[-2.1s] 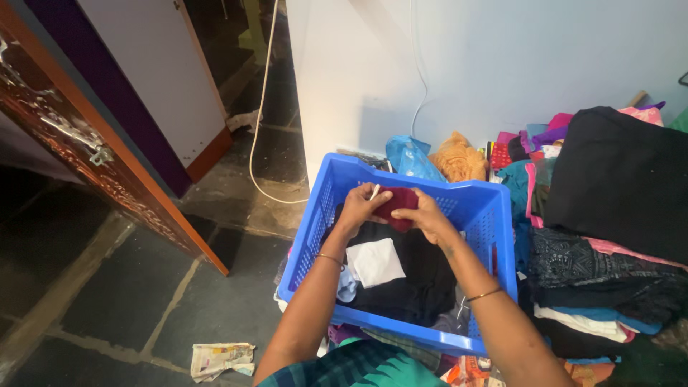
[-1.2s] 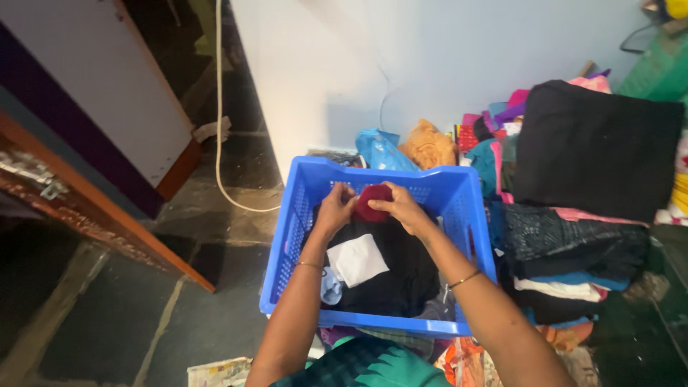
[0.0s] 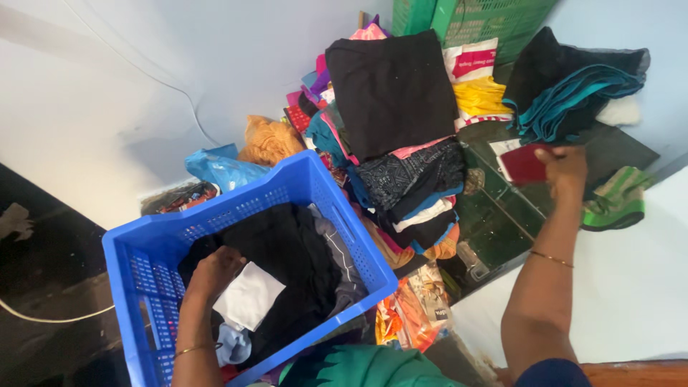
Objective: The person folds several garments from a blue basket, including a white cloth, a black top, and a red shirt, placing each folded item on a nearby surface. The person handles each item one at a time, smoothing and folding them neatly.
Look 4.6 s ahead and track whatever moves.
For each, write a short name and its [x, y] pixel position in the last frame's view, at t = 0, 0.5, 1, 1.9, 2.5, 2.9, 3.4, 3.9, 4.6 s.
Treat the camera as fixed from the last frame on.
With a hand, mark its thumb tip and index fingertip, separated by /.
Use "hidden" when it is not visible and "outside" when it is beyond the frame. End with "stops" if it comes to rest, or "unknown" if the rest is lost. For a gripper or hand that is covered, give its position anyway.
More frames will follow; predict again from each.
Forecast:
maroon face mask with white strap: [523, 164] [557, 176] [557, 176] [557, 176] [557, 176] [557, 176] hidden hidden hidden
white ID card in dark holder: [503, 147] [501, 146] [489, 147] [462, 147] [503, 150] [494, 150] [477, 151] hidden hidden
small light blue cloth: [233, 344] [233, 344] [233, 344] [233, 344] [233, 344] [233, 344] [233, 344] [228, 339] [221, 272]
left hand: [243, 260]/[236, 257] [243, 266]/[239, 262] [237, 265]/[233, 261] [241, 265]/[235, 263] [241, 265]/[236, 264] [238, 263]/[235, 260] [220, 266]/[217, 263] [207, 268]/[210, 267] [182, 240]/[203, 255]
right hand: [534, 153]/[554, 152] [497, 143]/[514, 149] [481, 145]/[490, 138] [484, 145]/[482, 145] [502, 158]/[528, 147] [469, 140]/[476, 133] [263, 229]/[256, 212] [241, 335]/[218, 333] [215, 248]/[215, 259]

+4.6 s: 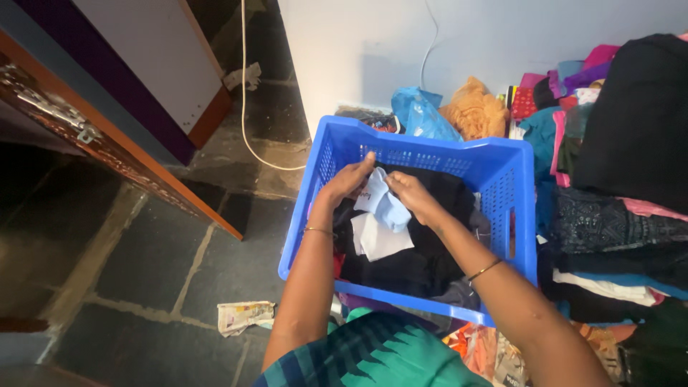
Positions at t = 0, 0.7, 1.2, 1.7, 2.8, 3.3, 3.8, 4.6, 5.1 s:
small light blue cloth: [383, 201] [391, 179] [401, 177] [396, 171] [393, 172] [398, 184] [399, 178] [400, 185] [401, 184]
left hand: [373, 156]/[375, 178] [370, 150]/[366, 159] [396, 185]/[373, 164] [396, 177]/[380, 165] [363, 161]/[349, 158] [393, 171]/[394, 165] [396, 170]/[397, 164] [402, 175]/[394, 159] [400, 177]/[394, 165]
right hand: [388, 179]/[381, 187] [403, 172]/[403, 164] [403, 165]/[413, 151] [408, 162]/[413, 143] [423, 167]/[425, 161] [398, 173]/[401, 158] [410, 168]/[419, 148] [405, 164]/[408, 159] [403, 162]/[407, 159]

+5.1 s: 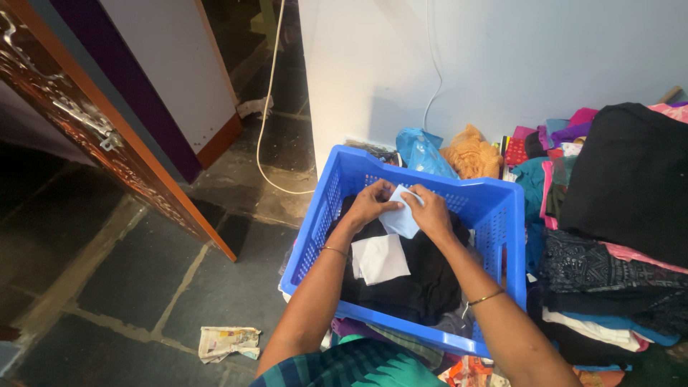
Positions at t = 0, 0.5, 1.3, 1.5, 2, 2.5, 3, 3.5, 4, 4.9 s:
small light blue cloth: [400, 214] [399, 214] [391, 188] [389, 184] [388, 185] [400, 198] [396, 200] [400, 198] [411, 198] [585, 216]
folded white cloth: [380, 259] [380, 259] [380, 259] [378, 260] [381, 251] [404, 221] [419, 200] [395, 222] [395, 186] [570, 199]
left hand: [400, 207]/[394, 195] [402, 214]/[403, 205] [390, 200]/[382, 166] [384, 198]/[378, 164] [381, 195]/[372, 161] [403, 206]/[399, 180] [400, 208]/[391, 174] [403, 213]/[394, 176] [398, 215]/[386, 191] [390, 213]/[390, 210]
right hand: [403, 193]/[407, 191] [400, 194]/[404, 192] [385, 233]/[395, 225] [382, 260]/[393, 225] [385, 238]/[391, 228] [418, 196]/[408, 188] [425, 184]/[418, 178] [404, 195]/[407, 186] [413, 194]/[417, 181] [597, 209]/[608, 190]

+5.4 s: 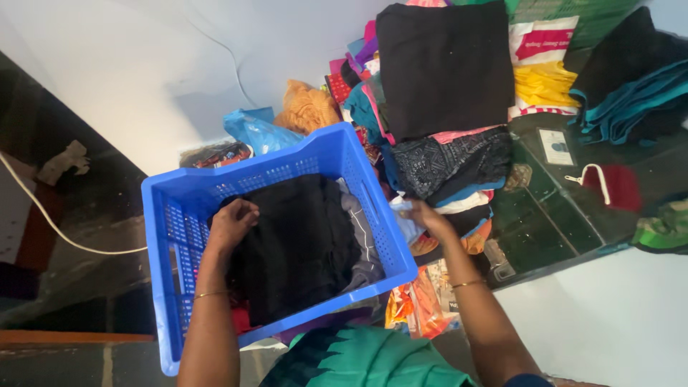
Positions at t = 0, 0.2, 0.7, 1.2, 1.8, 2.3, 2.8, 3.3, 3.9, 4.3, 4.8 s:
small light blue cloth: [406, 220] [394, 206] [403, 217] hidden hidden hidden hidden hidden hidden hidden hidden
dark gray underwear with orange-striped waistband: hidden hidden hidden hidden hidden [243, 240] [267, 218] [279, 231] [275, 215] [272, 225] [271, 220]
left hand: [256, 212]/[253, 209] [254, 214]/[252, 211] [255, 216]/[251, 211] [223, 222]/[221, 220] [234, 236]/[228, 229] [247, 220]/[230, 203] [244, 206]/[232, 199] [270, 222]/[257, 204] [270, 222]/[259, 203] [272, 223]/[260, 206] [248, 221]/[245, 205]
right hand: [398, 212]/[398, 201] [394, 209]/[398, 198] [399, 200]/[400, 191] [273, 211]/[267, 193] [285, 247]/[272, 230] [255, 256]/[239, 193] [255, 215]/[252, 184] [275, 242]/[267, 203] [289, 214]/[269, 184] [270, 221]/[263, 191] [282, 210]/[285, 202]

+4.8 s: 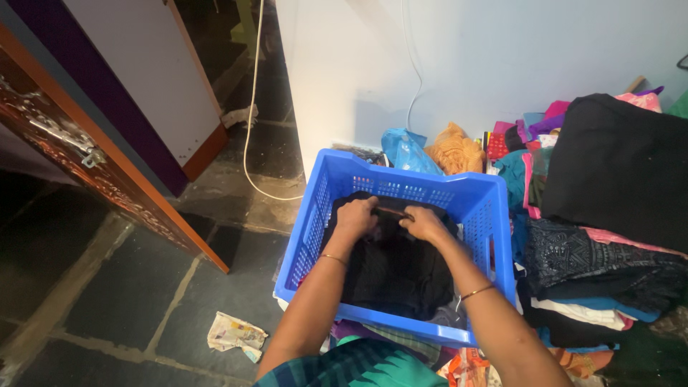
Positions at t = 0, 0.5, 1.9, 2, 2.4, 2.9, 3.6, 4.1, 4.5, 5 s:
dark gray underwear with orange-striped waistband: [388, 226] [386, 227] [393, 211] [392, 214] [388, 204] [404, 185] [385, 216] [378, 219] [385, 216] [374, 193]
left hand: [373, 217]/[376, 203] [393, 216]/[390, 196] [344, 183]/[344, 180] [343, 181]/[345, 178] [334, 170]/[340, 163] [334, 172]/[336, 168] [390, 200]/[387, 193] [384, 191]/[383, 181] [391, 199]/[389, 194] [343, 167]/[338, 175]
right hand: [400, 223]/[405, 218] [396, 206]/[402, 197] [436, 207]/[436, 199] [438, 219]/[433, 208] [438, 213]/[450, 213] [467, 172]/[477, 171] [403, 193]/[415, 176] [392, 204]/[397, 180] [392, 203]/[406, 171] [416, 205]/[414, 194]

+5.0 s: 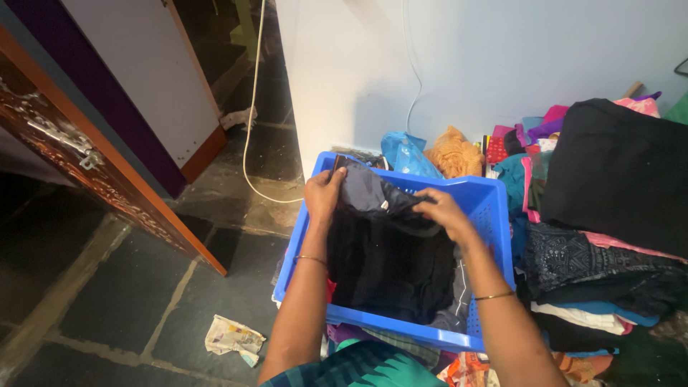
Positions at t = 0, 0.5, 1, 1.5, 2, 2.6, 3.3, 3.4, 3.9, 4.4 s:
dark gray underwear with orange-striped waistband: [374, 195] [383, 196] [376, 194] [384, 201] [386, 209] [408, 202] [398, 210] [399, 208] [395, 207] [477, 161]
left hand: [343, 169]/[338, 177] [350, 168]/[356, 171] [359, 173]/[367, 167] [372, 183]/[383, 180] [373, 180]/[384, 179] [384, 199]/[375, 198] [400, 206]/[401, 193] [398, 203]/[398, 191] [395, 200]/[395, 192] [396, 206]/[391, 194]
right hand: [416, 206]/[414, 196] [431, 194]/[430, 192] [418, 204]/[427, 189] [400, 204]/[403, 190] [393, 209]/[388, 197] [411, 197]/[417, 184] [402, 200]/[401, 186] [404, 197]/[404, 184] [393, 216]/[393, 189] [474, 168]/[486, 143]

